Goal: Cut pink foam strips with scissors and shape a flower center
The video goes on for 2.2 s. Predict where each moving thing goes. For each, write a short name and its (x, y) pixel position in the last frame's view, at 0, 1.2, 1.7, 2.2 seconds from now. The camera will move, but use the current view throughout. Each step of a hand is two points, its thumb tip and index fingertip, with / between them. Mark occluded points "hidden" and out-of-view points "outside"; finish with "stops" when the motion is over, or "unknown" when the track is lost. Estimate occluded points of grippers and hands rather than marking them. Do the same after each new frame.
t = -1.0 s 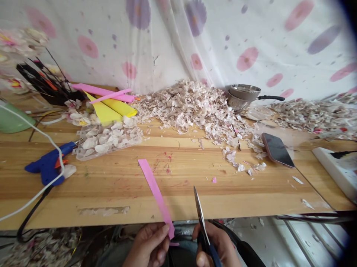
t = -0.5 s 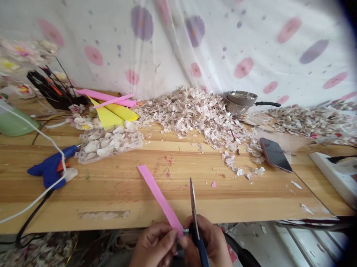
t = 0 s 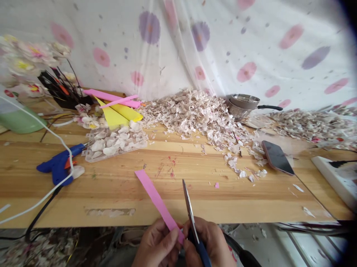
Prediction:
pink foam strip: (159, 203) (145, 193) (145, 197) (147, 197)
left hand: (178, 228)/(180, 230) (173, 196)/(174, 199) (178, 199)/(175, 199) (181, 202)/(176, 204)

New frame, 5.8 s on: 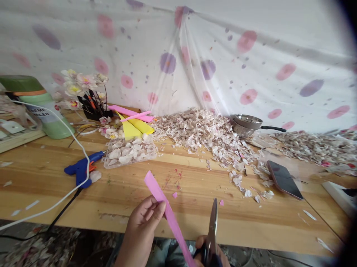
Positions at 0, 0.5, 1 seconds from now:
pink foam strip: (170, 217) (171, 221) (177, 224)
left hand: (166, 200)/(166, 201) (172, 204)/(171, 209) (177, 208)/(175, 215)

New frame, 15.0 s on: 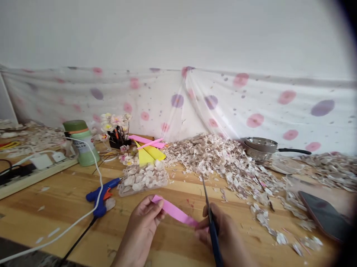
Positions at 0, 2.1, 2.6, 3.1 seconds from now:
pink foam strip: (176, 213) (170, 210) (173, 204) (168, 197)
blue-handled scissors: (211, 221) (213, 194) (212, 193) (209, 195)
right hand: (195, 230)/(203, 223) (200, 192)/(206, 192) (201, 191)/(206, 191) (194, 200)/(202, 194)

